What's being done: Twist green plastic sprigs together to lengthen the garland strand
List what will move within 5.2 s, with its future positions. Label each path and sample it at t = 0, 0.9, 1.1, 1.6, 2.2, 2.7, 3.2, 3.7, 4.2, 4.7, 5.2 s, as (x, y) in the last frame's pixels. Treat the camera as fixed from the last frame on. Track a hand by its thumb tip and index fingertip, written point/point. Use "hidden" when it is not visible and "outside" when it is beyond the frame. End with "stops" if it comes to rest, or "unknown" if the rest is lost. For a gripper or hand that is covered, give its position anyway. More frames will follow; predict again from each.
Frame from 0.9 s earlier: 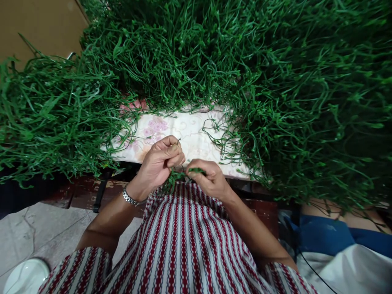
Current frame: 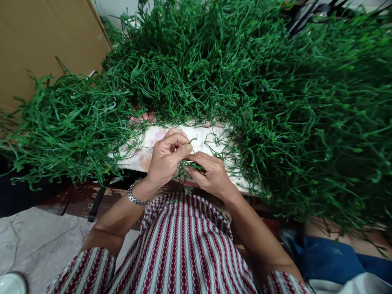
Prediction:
green plastic sprig strand: (186, 168) (193, 172) (192, 175) (191, 174) (194, 174) (195, 177) (193, 198) (192, 186) (188, 182) (192, 191) (190, 218)
left hand: (196, 145)/(188, 152) (191, 170)/(191, 170) (185, 167)/(185, 171) (188, 168)/(190, 174) (187, 168)/(188, 174) (190, 173)/(186, 181) (178, 186)/(175, 195) (185, 179)/(182, 188) (183, 176)/(187, 183) (184, 189)/(179, 198) (186, 215)/(186, 229)
right hand: (187, 166)/(182, 161) (197, 170)/(194, 170) (195, 172)/(192, 171) (190, 176)/(186, 160) (193, 175)/(196, 173) (198, 177)/(201, 179) (198, 190)/(197, 193) (202, 183)/(196, 184) (194, 181)/(195, 184) (193, 193)/(200, 198) (195, 222)/(198, 224)

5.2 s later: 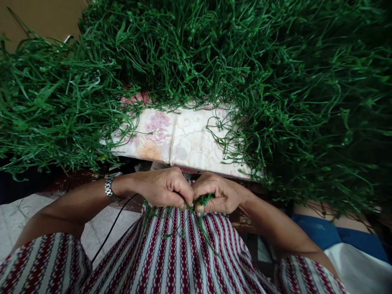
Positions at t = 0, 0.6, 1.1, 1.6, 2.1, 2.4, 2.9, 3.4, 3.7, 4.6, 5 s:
green plastic sprig strand: (191, 207) (186, 178) (194, 166) (176, 176) (188, 159) (189, 157) (189, 164) (190, 164) (188, 169) (185, 177) (184, 186)
left hand: (187, 204)/(187, 218) (187, 172)/(186, 179) (193, 158)/(192, 166) (169, 170)/(166, 182) (196, 148)/(195, 151) (195, 148)/(195, 149) (193, 158)/(189, 153) (187, 161)/(185, 165) (184, 165)/(180, 170) (183, 180)/(168, 181) (183, 191)/(169, 192)
right hand: (197, 213)/(200, 212) (211, 160)/(211, 165) (196, 163)/(194, 162) (232, 189)/(224, 196) (200, 149)/(196, 148) (188, 157)/(190, 142) (190, 161)/(192, 159) (192, 163)/(189, 163) (189, 169)/(187, 166) (189, 177)/(187, 182) (186, 185)/(187, 188)

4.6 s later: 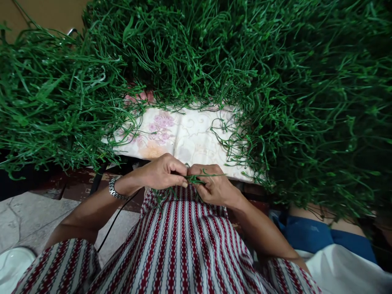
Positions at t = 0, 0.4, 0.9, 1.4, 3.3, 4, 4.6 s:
green plastic sprig strand: (190, 180) (190, 189) (189, 177) (197, 177) (193, 154) (190, 158) (188, 163)
left hand: (188, 182)/(173, 183) (190, 195)/(175, 194) (188, 183)/(178, 186) (188, 171)/(179, 181) (203, 143)/(195, 151) (199, 149)/(196, 157) (194, 147)/(193, 155)
right hand: (195, 179)/(192, 184) (193, 188)/(193, 191) (198, 174)/(193, 177) (192, 177)/(195, 182) unknown

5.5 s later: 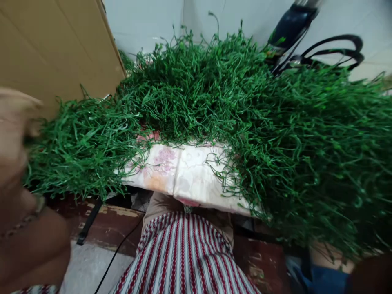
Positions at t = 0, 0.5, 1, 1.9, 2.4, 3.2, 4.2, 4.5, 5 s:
tangled clump of green plastic sprigs: hidden hidden hidden (180, 112) (196, 140) (208, 137) (198, 120) stops
small bunch of green plastic sprigs: hidden hidden hidden hidden hidden hidden (193, 174) (200, 188) (197, 206)

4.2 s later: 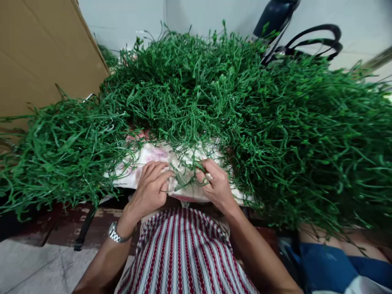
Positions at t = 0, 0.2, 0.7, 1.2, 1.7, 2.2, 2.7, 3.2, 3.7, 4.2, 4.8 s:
small bunch of green plastic sprigs: (186, 171) (193, 185) (190, 203) (164, 212) (145, 226) (144, 205) (136, 197) (194, 165) (196, 179) (200, 187) (198, 191)
left hand: (163, 183)/(174, 176) (168, 180)/(182, 168) (198, 181)/(198, 188) (182, 204)/(175, 211) (168, 217)/(170, 231) (160, 198)/(163, 208) (150, 191)/(155, 200) (175, 161)/(189, 150) (193, 173)/(194, 175) (196, 181)/(194, 185) (196, 185)/(195, 188)
right hand: (199, 169)/(199, 173) (216, 181)/(211, 179) (196, 219)/(190, 209) (206, 180)/(198, 175) (188, 160)/(187, 160) (203, 174)/(199, 165) (188, 178)/(187, 174) (213, 169)/(211, 166) (210, 176)/(207, 171) (205, 172)/(206, 180) (198, 171)/(201, 172)

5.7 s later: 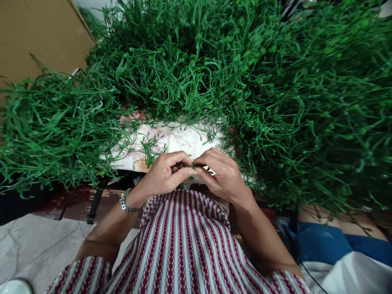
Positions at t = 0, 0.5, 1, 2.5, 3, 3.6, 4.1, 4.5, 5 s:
small bunch of green plastic sprigs: (191, 169) (183, 189) (183, 185) (187, 173) (188, 173) (177, 189) (183, 171) (186, 164) (199, 163)
left hand: (193, 169)/(188, 172) (184, 180)/(179, 191) (182, 171)/(182, 179) (192, 160)/(193, 160) (192, 165)/(191, 166) (187, 175)/(177, 180) (190, 155)/(185, 160) (196, 152)/(195, 154) (197, 161)/(199, 164)
right hand: (194, 170)/(193, 166) (192, 184)/(193, 186) (212, 161)/(208, 162) (186, 169)/(185, 161) (189, 171)/(192, 174) (195, 186)/(196, 193) unknown

